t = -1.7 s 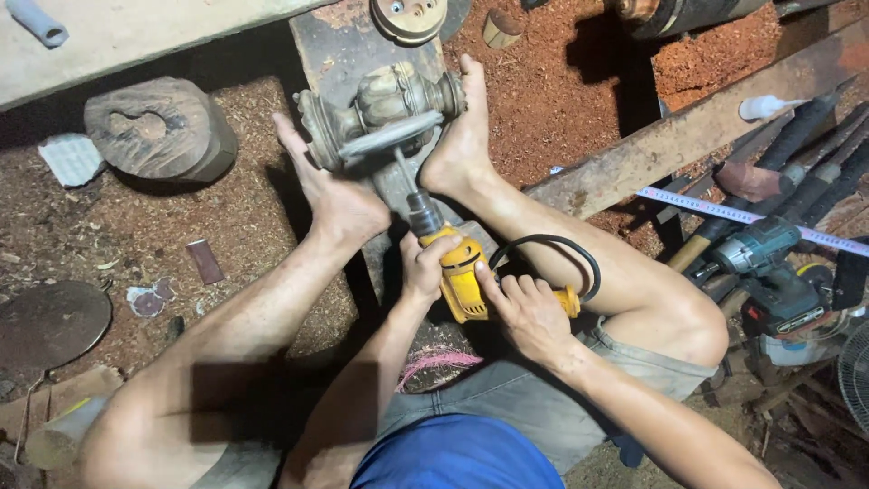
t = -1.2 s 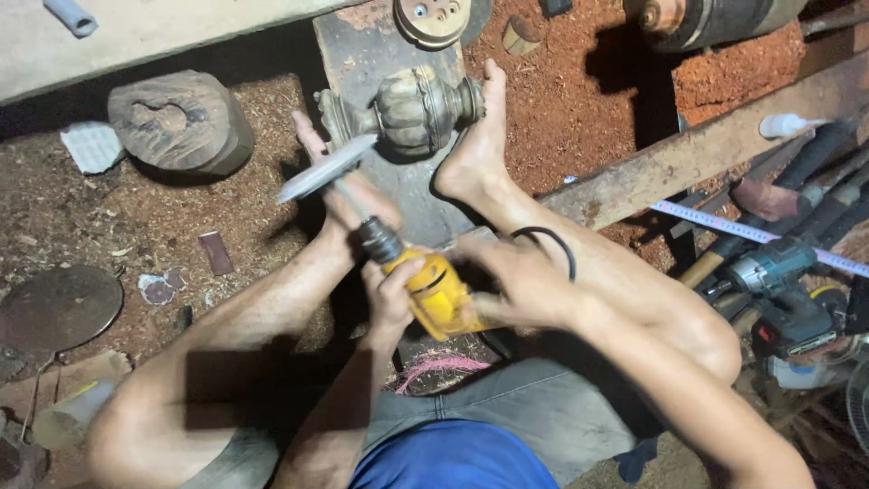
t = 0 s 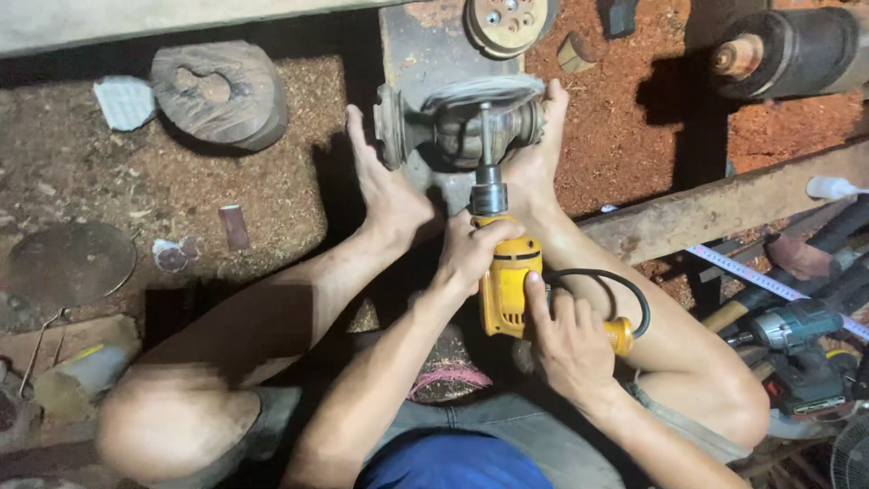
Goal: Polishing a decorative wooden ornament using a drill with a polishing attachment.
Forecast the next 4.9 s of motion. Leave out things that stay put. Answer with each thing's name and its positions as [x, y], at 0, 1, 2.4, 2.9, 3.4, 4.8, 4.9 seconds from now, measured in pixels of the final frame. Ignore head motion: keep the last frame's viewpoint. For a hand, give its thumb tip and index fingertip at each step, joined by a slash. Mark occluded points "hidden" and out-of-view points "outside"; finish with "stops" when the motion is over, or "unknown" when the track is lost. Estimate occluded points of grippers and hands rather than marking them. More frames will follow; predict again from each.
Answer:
yellow drill with polishing disc: [506, 253] [527, 231] [503, 262] [495, 276] [447, 301] [505, 233] [508, 230]
left hand: [515, 226]/[509, 225] [509, 200]/[516, 197] [490, 236]/[496, 227] [503, 251]/[499, 246] [444, 285]/[446, 271] [501, 200]/[504, 202] [506, 195]/[507, 197]
right hand: [545, 325]/[538, 274] [597, 292]/[545, 237] [562, 315]/[523, 278] [530, 340]/[517, 292] [493, 204]/[505, 107] [558, 298]/[539, 238] [570, 295]/[546, 233]

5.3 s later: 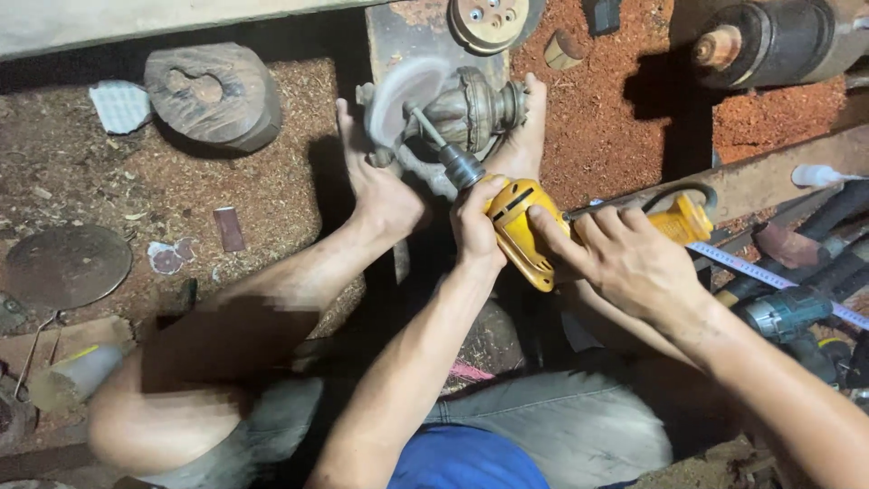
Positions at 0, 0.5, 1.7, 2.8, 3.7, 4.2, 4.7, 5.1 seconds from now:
yellow drill with polishing disc: [511, 209] [530, 225] [478, 264] [431, 274] [394, 277] [434, 257] [488, 217] [515, 200]
left hand: [495, 180]/[503, 180] [528, 183]/[529, 186] [487, 231]/[478, 224] [430, 247]/[421, 235] [391, 248]/[390, 241] [432, 228]/[422, 226] [486, 182]/[490, 188] [501, 166]/[502, 164]
right hand: [582, 263]/[540, 206] [570, 302]/[558, 235] [506, 320]/[509, 269] [484, 295]/[492, 219] [506, 113]/[479, 60] [493, 151]/[477, 86] [549, 282]/[528, 220] [599, 245]/[544, 184]

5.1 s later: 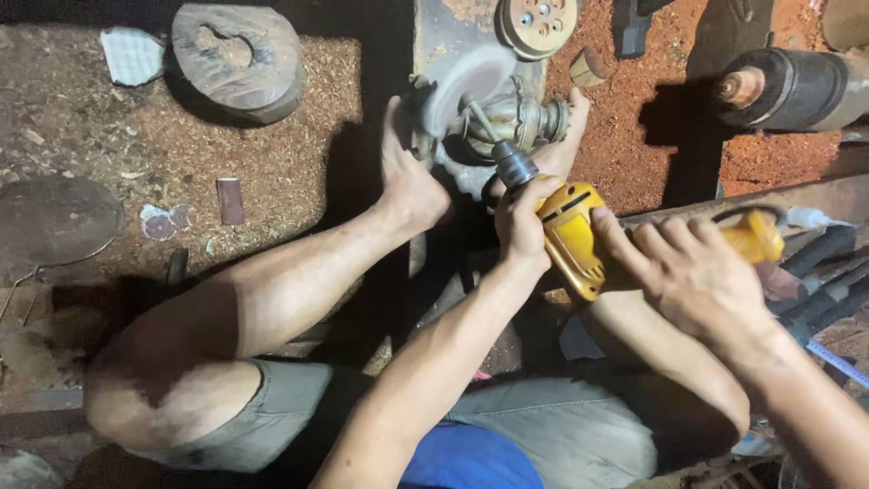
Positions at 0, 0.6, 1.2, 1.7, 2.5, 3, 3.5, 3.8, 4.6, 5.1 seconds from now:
yellow drill with polishing disc: [565, 216] [573, 203] [561, 237] [544, 242] [525, 264] [451, 296] [387, 312] [424, 312] [569, 239] [558, 229]
carved wooden ornament: [497, 122] [497, 122] [497, 122] [497, 122] [497, 122] [497, 122] [483, 107] [501, 132] [523, 118] [523, 118]
left hand: [552, 181]/[551, 179] [544, 167]/[543, 166] [576, 197]/[566, 190] [548, 205]/[547, 195] [540, 230]/[530, 224] [450, 273]/[451, 260] [384, 289]/[386, 277] [424, 289]/[422, 277] [580, 198]/[571, 191] [550, 192]/[553, 193]
right hand: [646, 270]/[604, 205] [663, 254]/[603, 184] [590, 301]/[602, 243] [577, 305]/[580, 249] [545, 327]/[563, 275] [500, 307]/[520, 229] [518, 148]/[514, 61] [547, 165]/[534, 83] [603, 308]/[617, 246] [624, 292]/[608, 230]

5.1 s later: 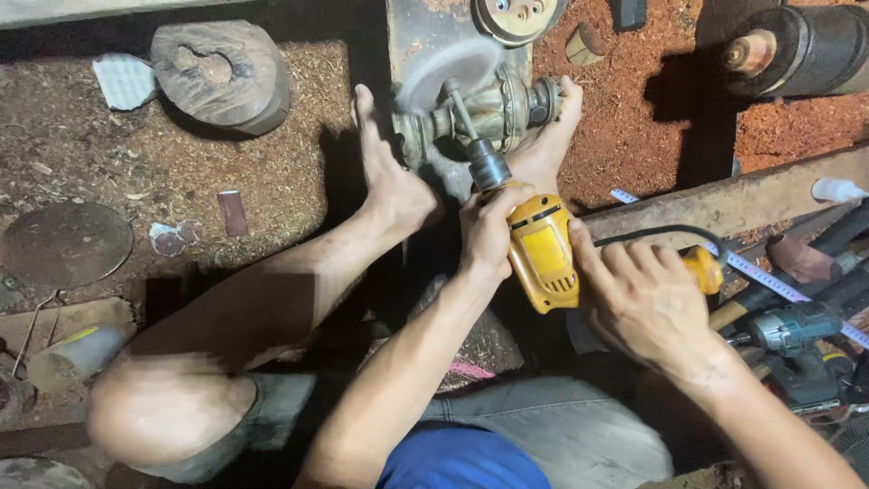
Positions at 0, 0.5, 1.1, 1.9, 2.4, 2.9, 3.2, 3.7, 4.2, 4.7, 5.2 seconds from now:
yellow drill with polishing disc: [535, 225] [570, 192] [569, 211] [518, 248] [499, 255] [504, 262] [518, 260] [521, 238] [450, 287] [378, 305] [503, 234]
left hand: [524, 188]/[529, 188] [539, 159]/[541, 154] [546, 170]/[544, 172] [516, 213]/[515, 212] [502, 222]/[497, 218] [510, 232]/[502, 224] [525, 229]/[516, 222] [530, 207]/[520, 196] [457, 262]/[453, 249] [375, 283]/[375, 267] [510, 199]/[509, 196]
right hand: [607, 287]/[584, 224] [671, 233]/[619, 163] [663, 265]/[616, 198] [576, 314]/[561, 252] [547, 317]/[539, 263] [545, 318]/[545, 267] [546, 322]/[556, 269] [546, 299]/[559, 248] [517, 265]/[543, 176] [503, 155]/[504, 63] [548, 311]/[551, 237]

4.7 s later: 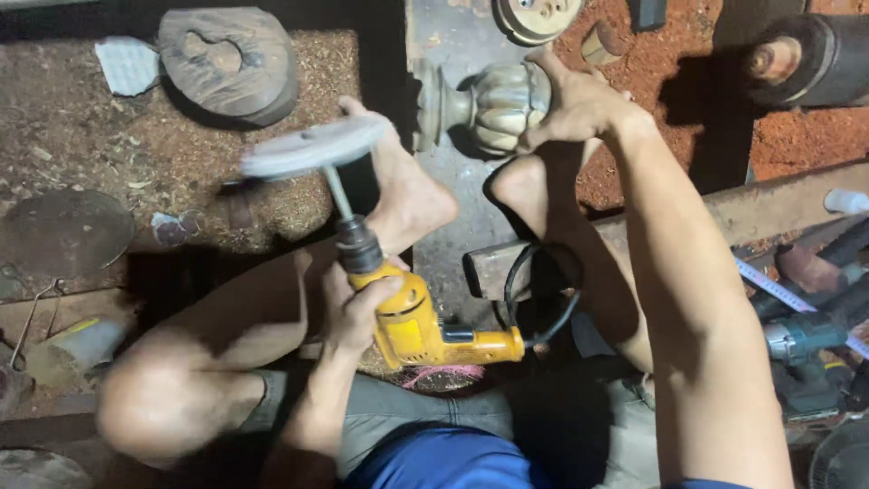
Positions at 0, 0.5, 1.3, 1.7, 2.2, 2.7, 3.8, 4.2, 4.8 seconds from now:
yellow drill with polishing disc: [396, 302] [527, 234] [588, 184] [580, 198] [560, 230] [524, 253] [441, 307] [490, 288] [567, 259]
carved wooden ornament: [497, 109] [493, 109] [493, 109] [493, 109] [493, 109] [493, 109] [499, 113] [519, 135] [513, 139]
left hand: [393, 279]/[394, 263] [535, 198]/[534, 195] [557, 146]/[565, 135] [555, 157]/[555, 155] [567, 189]/[561, 187] [533, 214]/[527, 208] [449, 270]/[453, 252] unknown
right hand: [526, 151]/[529, 56] [570, 313]/[580, 240] [699, 235]/[636, 162] [672, 251]/[625, 175] [596, 297]/[603, 241] [559, 313]/[564, 261] [545, 157]/[547, 63] [571, 173]/[550, 83] [599, 337]/[607, 274]

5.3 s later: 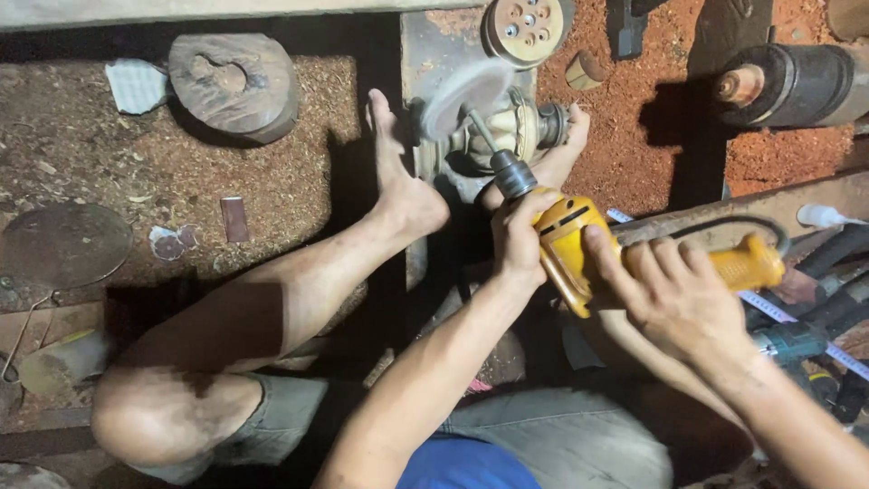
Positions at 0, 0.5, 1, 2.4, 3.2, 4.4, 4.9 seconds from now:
yellow drill with polishing disc: [565, 230] [583, 210] [580, 239] [530, 237] [516, 277] [494, 255] [574, 217]
left hand: [547, 195]/[553, 195] [551, 178]/[558, 163] [572, 197]/[568, 198] [540, 207]/[537, 203] [522, 245]/[511, 236] [493, 221]/[490, 219] [554, 180]/[556, 178]
right hand: [636, 291]/[594, 226] [674, 252]/[608, 197] [614, 305]/[606, 243] [554, 305]/[566, 249] [541, 333]/[549, 284] [531, 360]/[539, 251] [665, 258]/[620, 205]

